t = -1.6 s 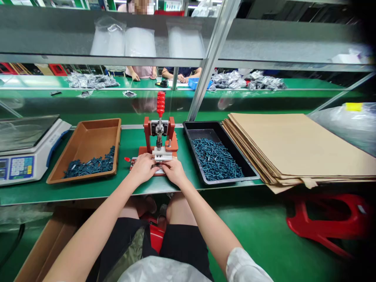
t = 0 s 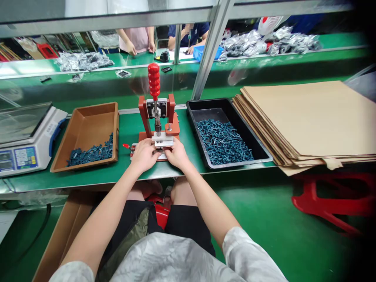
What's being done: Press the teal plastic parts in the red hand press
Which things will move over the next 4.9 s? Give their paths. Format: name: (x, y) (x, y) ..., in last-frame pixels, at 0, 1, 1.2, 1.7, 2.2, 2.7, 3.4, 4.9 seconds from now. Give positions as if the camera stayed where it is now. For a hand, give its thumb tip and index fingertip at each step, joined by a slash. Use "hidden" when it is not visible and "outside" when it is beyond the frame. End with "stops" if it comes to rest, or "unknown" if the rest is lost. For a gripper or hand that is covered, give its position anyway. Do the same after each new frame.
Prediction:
red ribbed press lever handle: (154, 80) (154, 80) (154, 80) (154, 80) (154, 74) (155, 69) (151, 78) (151, 78)
left hand: (159, 152)/(159, 150) (146, 150)/(128, 133) (152, 152)/(133, 133) (154, 149)/(138, 131) (185, 126)/(182, 112) (175, 76)/(161, 24) (131, 141)/(141, 142) (113, 202)/(121, 201)
right hand: (165, 147)/(158, 145) (165, 147)/(159, 146) (166, 147)/(160, 146) (165, 148)/(160, 140) (165, 147)/(160, 140) (167, 148)/(160, 143) (163, 150)/(158, 146) (161, 198)/(155, 195)

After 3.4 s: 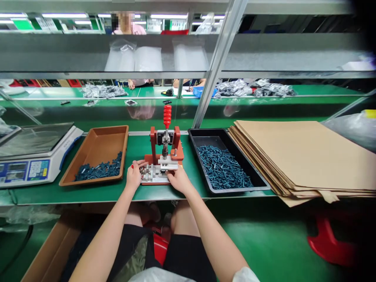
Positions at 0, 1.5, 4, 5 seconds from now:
left hand: (139, 161)/(147, 163) (112, 225)/(119, 225) (99, 162)/(99, 162) (144, 171)/(146, 170)
right hand: (167, 172)/(162, 168) (162, 224)/(156, 220) (206, 161)/(204, 162) (178, 176)/(175, 176)

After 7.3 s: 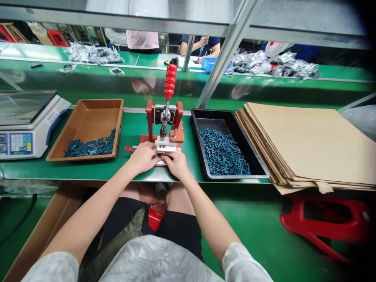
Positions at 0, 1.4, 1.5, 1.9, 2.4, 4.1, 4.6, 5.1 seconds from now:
red ribbed press lever handle: (170, 81) (170, 81) (168, 80) (173, 103) (170, 82) stops
left hand: (160, 158)/(159, 156) (169, 75)/(157, 51) (178, 72)/(174, 54) (184, 89)/(187, 91) (146, 146)/(145, 140) (87, 172)/(92, 171) (103, 137)/(101, 140) (90, 130)/(87, 125)
right hand: (163, 155)/(160, 153) (165, 152)/(162, 147) (165, 152)/(161, 147) (167, 152)/(164, 149) (166, 154)/(162, 148) (211, 146)/(214, 151) (217, 144)/(216, 144) (187, 162)/(186, 162)

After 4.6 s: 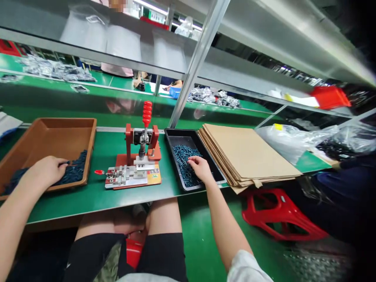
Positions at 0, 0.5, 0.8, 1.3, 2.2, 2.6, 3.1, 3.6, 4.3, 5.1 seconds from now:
flat teal plastic part: hidden (47, 153) (112, 174) hidden hidden hidden hidden hidden hidden hidden
teal plastic pin: hidden (164, 181) (157, 171) (155, 172) (140, 173) (141, 174) (139, 174) hidden hidden hidden
left hand: (66, 162)/(63, 166) (50, 155)/(46, 149) (108, 175)/(108, 172) (135, 171)/(135, 172) (136, 179)/(136, 174) (137, 179)/(137, 173) (137, 178)/(136, 173) (104, 161)/(103, 152) (153, 130)/(139, 102) (133, 136)/(129, 120)
right hand: (187, 160)/(186, 160) (164, 179)/(163, 179) (160, 173)/(157, 171) (160, 174)/(156, 174) (141, 172)/(138, 169) (142, 172)/(138, 166) (142, 172)/(137, 169) (144, 172)/(138, 169) (143, 171)/(140, 167) (147, 172)/(141, 169)

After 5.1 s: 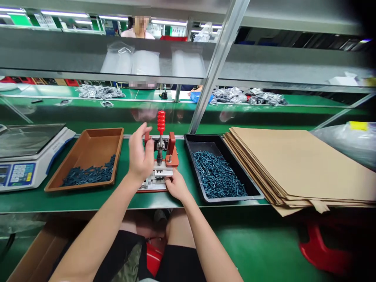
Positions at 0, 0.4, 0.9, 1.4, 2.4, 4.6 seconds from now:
left hand: (151, 142)/(148, 128) (131, 165)/(140, 166) (138, 209)/(133, 196) (81, 250)/(81, 244) (86, 163)/(85, 162) (157, 176)/(157, 174)
right hand: (167, 176)/(161, 173) (163, 179)/(159, 173) (161, 192)/(157, 191) (204, 177)/(202, 175) (211, 169)/(206, 169) (178, 182)/(175, 181)

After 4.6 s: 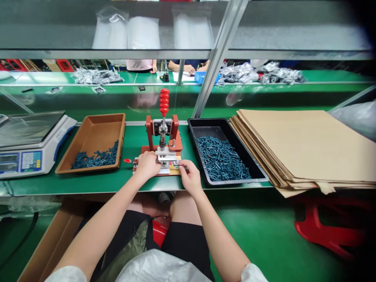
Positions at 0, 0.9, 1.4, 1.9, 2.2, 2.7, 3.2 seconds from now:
small red-tipped toggle clamp lever: (128, 161) (128, 161) (131, 160) (138, 162) (142, 162) stops
left hand: (160, 161)/(160, 159) (162, 168)/(160, 163) (127, 146)/(128, 143) (145, 141)/(145, 133) (171, 98)/(170, 81) (176, 100)/(180, 89) (152, 153)/(147, 142)
right hand: (181, 166)/(178, 166) (165, 163)/(161, 160) (167, 163)/(161, 160) (168, 161)/(164, 159) (166, 161)/(163, 158) (169, 161)/(164, 159) (169, 161)/(162, 155)

